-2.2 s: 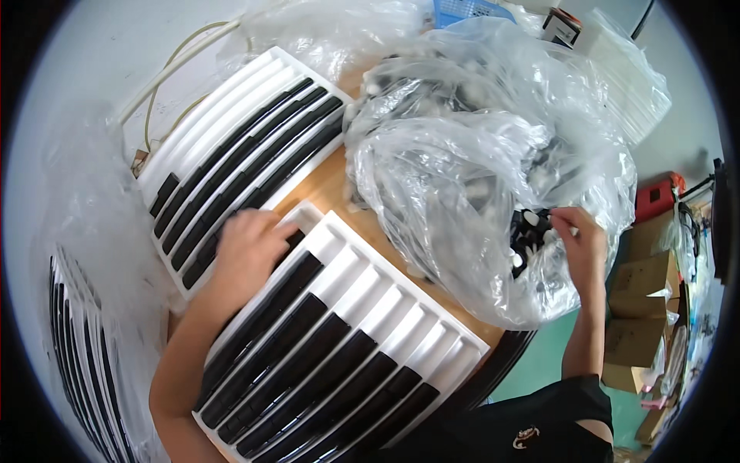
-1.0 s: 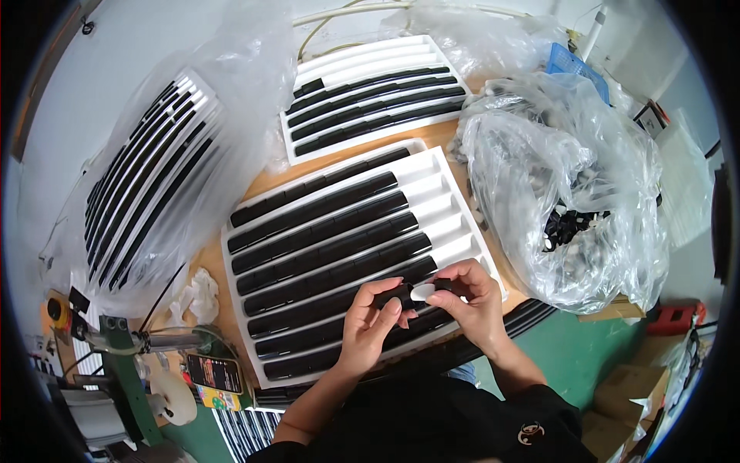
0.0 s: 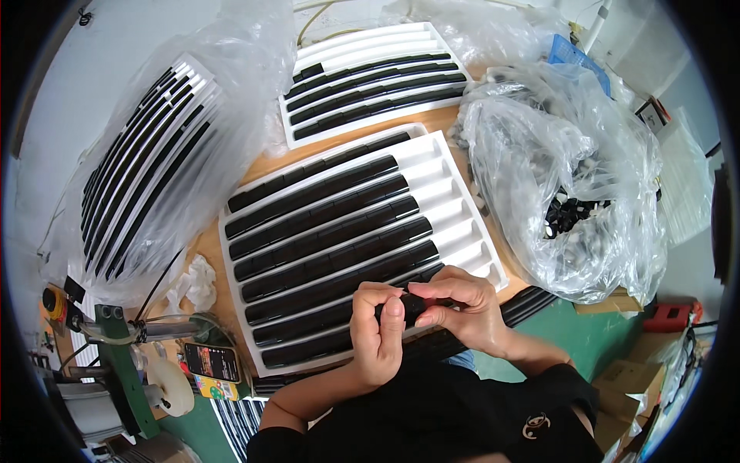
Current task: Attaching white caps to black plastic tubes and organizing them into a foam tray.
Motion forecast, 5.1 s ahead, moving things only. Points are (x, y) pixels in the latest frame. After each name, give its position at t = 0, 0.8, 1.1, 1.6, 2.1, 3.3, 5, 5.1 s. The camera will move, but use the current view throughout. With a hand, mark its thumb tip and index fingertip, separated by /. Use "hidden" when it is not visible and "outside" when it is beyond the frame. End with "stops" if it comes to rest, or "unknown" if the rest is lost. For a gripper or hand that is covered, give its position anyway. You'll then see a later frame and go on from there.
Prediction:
black plastic tube: (393, 309) (401, 311) (400, 294) (396, 285) (345, 249) (336, 65) stops
white-tipped black cap: (416, 306) hidden hidden (416, 281) (349, 235) hidden hidden hidden
left hand: (394, 303)/(394, 294) (413, 328)/(407, 323) (400, 283)/(400, 278) (398, 277)/(399, 269) (330, 252)/(330, 237) (336, 258)/(339, 255) (440, 308)/(446, 290) (438, 304)/(442, 285)
right hand: (419, 320)/(412, 286) (433, 267)/(367, 294) (415, 208)/(357, 253) (423, 209)/(369, 242) (360, 239)/(355, 231) (427, 93)/(424, 100) (562, 210)/(573, 199) (562, 205)/(575, 192)

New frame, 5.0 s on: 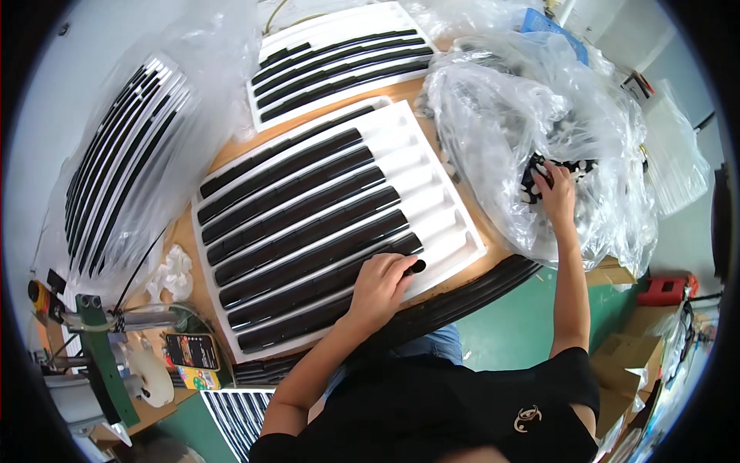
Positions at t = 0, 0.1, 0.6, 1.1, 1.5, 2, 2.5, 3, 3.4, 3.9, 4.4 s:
clear plastic bag of caps: (538, 150) (538, 150) (557, 154) (549, 149) (543, 148) (541, 147) (535, 145) (535, 143) (537, 147) (533, 148) (542, 140)
left hand: (414, 280)/(417, 259) (411, 276)/(414, 255) (520, 232)/(530, 221) (537, 200)/(523, 156) (528, 197)/(522, 154) (550, 176)/(544, 150) (536, 172)/(536, 139) (535, 160)/(537, 135) (531, 193)/(522, 143) (521, 170)/(526, 144) (571, 147)/(571, 127)
right hand: (540, 175)/(551, 164) (540, 171)/(552, 157) (565, 135)/(575, 131) (562, 155)/(561, 147) (549, 154)/(556, 141) (544, 148)/(546, 139) (537, 141)/(539, 144) (539, 141)/(538, 135) (533, 163)/(535, 151) (527, 151)/(530, 142) (571, 136)/(576, 126)

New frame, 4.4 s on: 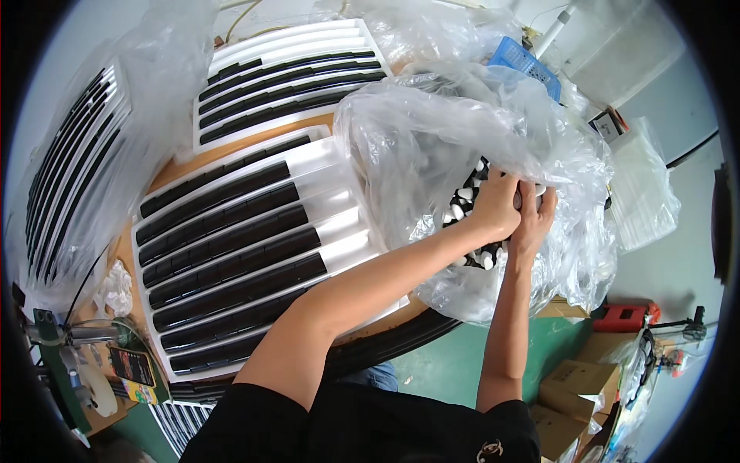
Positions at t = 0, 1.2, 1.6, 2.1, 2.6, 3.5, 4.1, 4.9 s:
clear plastic bag of caps: (486, 185) (466, 199) stops
black plastic tube: (338, 309) (338, 309) (338, 309) (338, 309) (338, 309) (340, 303) (330, 352) (295, 363)
handful of white-tipped black caps: (518, 199) (236, 228) stops
white-tipped black cap: hidden (212, 153) (212, 153) (244, 145) (233, 145) (377, 299) (344, 349) (302, 364)
white-tipped black cap: hidden (196, 345) (196, 345) (211, 347) (171, 278) stops
left hand: (519, 196)/(522, 173) (195, 256)/(198, 211) (182, 293)/(175, 269) (218, 359)/(211, 341) (180, 289)/(166, 270) (336, 318)/(343, 298) (332, 360)/(335, 342) (301, 359)/(298, 350)
right hand: (521, 184)/(529, 172) (252, 262)/(242, 210) (259, 196)/(265, 178) (250, 145)/(262, 141) (231, 146)/(250, 142) (393, 303)/(399, 281) (361, 353)/(359, 332) (313, 367)/(306, 348)

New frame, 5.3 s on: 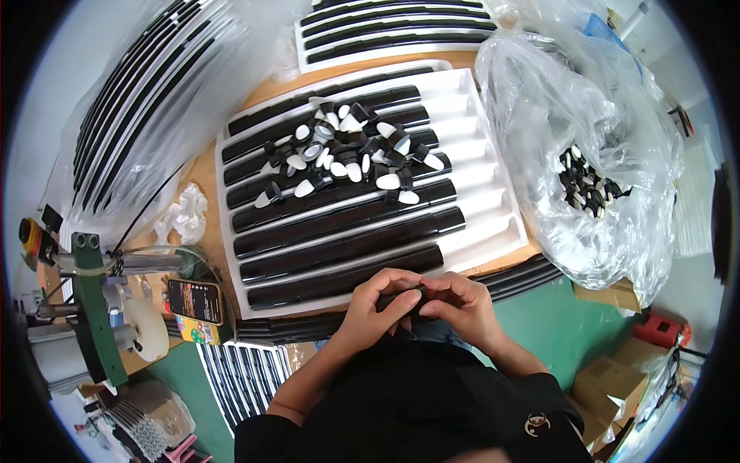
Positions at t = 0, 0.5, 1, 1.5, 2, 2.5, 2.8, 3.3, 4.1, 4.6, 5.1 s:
white grooved tray of black tubes: (364, 193) (364, 193) (366, 190) (363, 185) (360, 183) (361, 185) (363, 184) (358, 186) (354, 180) (352, 177) (359, 178)
clear plastic bag of caps: (580, 160) (580, 160) (580, 160) (580, 160) (580, 160) (585, 145) (583, 136) (572, 159) stops
black plastic tube: (397, 301) (365, 314) (269, 321) (264, 303) (256, 300) (253, 300) (255, 300) (251, 299) (224, 290) (233, 284) (378, 259)
white-tipped black cap: (422, 296) (386, 311) (285, 312) (272, 291) (263, 286) (259, 288) (262, 286) (257, 284) (238, 277) (242, 270) (381, 247)
left hand: (414, 295)/(417, 278) (376, 309)/(381, 291) (285, 317)/(282, 303) (262, 293)/(261, 282) (249, 288)/(251, 277) (245, 287)/(249, 279) (244, 289)/(246, 279) (244, 287)/(245, 278) (230, 278)/(222, 266) (233, 275)/(227, 265) (370, 258)/(370, 237)
right hand: (424, 308)/(421, 286) (385, 322)/(385, 291) (467, 270)/(466, 251) (472, 255)/(460, 241) (500, 241)/(502, 218) (531, 131)/(529, 107) (530, 110)/(531, 92) (450, 83)/(448, 71) (449, 66)/(454, 63) (447, 73)/(454, 59) (380, 286)/(404, 235)

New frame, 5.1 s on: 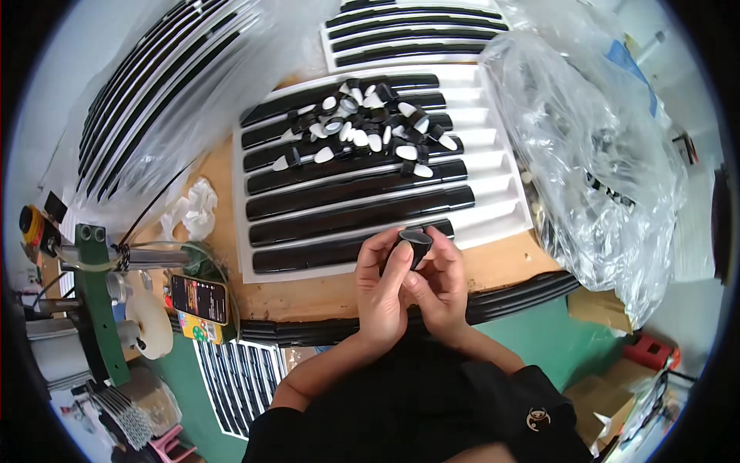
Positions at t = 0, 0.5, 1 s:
black plastic tube: (407, 251) (445, 278) (489, 273)
white-tipped black cap: (415, 237) (430, 263) hidden
left hand: (399, 250)/(399, 228) (423, 282)/(424, 270) (475, 282)/(468, 279)
right hand: (407, 280)/(432, 227) (457, 274)/(449, 252) (487, 282)/(492, 262)

